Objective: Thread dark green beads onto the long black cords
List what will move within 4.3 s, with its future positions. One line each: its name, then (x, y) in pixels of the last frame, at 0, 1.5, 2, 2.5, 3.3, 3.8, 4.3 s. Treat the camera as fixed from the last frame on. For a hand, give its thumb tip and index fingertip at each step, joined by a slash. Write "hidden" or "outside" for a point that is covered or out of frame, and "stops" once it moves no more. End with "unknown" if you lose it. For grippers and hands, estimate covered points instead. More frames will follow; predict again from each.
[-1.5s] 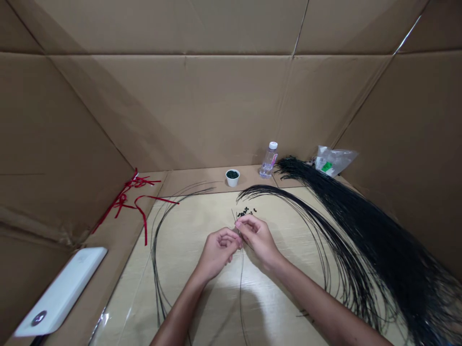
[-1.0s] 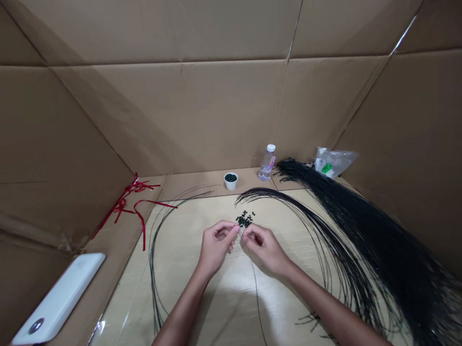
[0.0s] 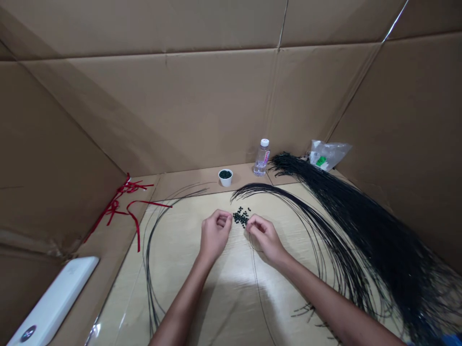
single long black cord: (258, 284) (259, 291) (259, 291) (258, 291) (258, 294) stops
left hand: (233, 217)/(233, 220) (240, 225)/(239, 220) stops
right hand: (247, 227)/(249, 232) (244, 233)/(249, 240) (245, 234)/(250, 240) stops

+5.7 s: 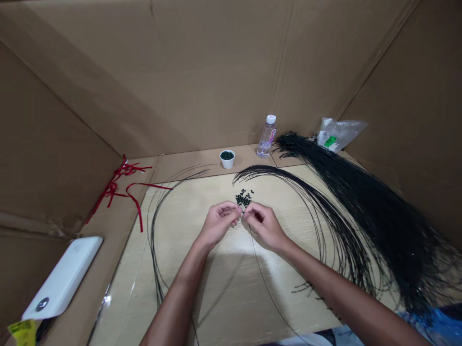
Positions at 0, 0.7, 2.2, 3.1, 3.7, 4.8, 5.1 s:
left hand: (246, 211)/(241, 213) (241, 208)/(237, 210) (240, 203)/(239, 204) (243, 206)/(241, 204) (243, 207)/(242, 205) stops

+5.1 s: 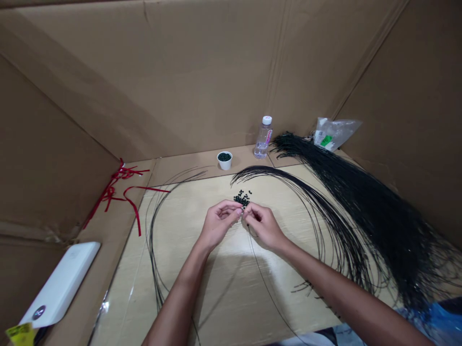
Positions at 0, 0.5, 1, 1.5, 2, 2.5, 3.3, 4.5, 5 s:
right hand: (243, 216)/(247, 222) (244, 218)/(248, 222) (244, 218)/(248, 223) (244, 219)/(248, 224) (245, 219)/(249, 224) (245, 219)/(248, 225) (241, 215)/(246, 221) (242, 215)/(244, 220) (253, 205)/(255, 211)

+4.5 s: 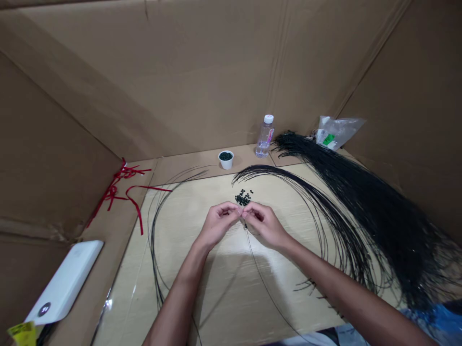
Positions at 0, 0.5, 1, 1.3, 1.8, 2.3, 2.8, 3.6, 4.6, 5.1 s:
right hand: (243, 214)/(246, 219) (254, 204)/(257, 210) (252, 209)/(254, 214) (247, 213)/(250, 218) (246, 216)/(249, 221) stops

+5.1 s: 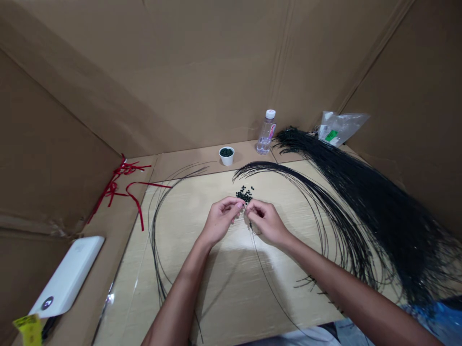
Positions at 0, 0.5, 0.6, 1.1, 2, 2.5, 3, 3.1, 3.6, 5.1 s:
left hand: (245, 204)/(245, 205) (245, 204)/(245, 205) (245, 205)/(245, 205) (246, 207)/(244, 202) (247, 210)/(244, 208) (247, 211)/(244, 211) (248, 212)/(245, 213) (247, 212)/(244, 212) (244, 210)/(242, 211) (250, 212)/(255, 208)
right hand: (247, 214)/(251, 218) (247, 214)/(251, 219) (247, 214)/(251, 218) (246, 213)/(249, 218) (247, 216)/(248, 220) (247, 216)/(248, 221) (245, 215)/(247, 221) (244, 213)/(246, 219) (243, 213)/(246, 217) (260, 197)/(263, 203)

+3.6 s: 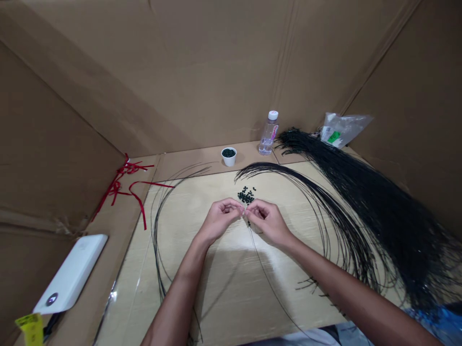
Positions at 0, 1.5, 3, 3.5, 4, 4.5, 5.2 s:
single long black cord: (263, 269) (272, 266) (264, 268) stops
left hand: (245, 210)/(244, 211) (252, 213)/(257, 209) (243, 202)/(241, 199) (247, 206)/(244, 203) stops
right hand: (245, 213)/(248, 217) (262, 198)/(265, 204) (249, 212)/(251, 217) stops

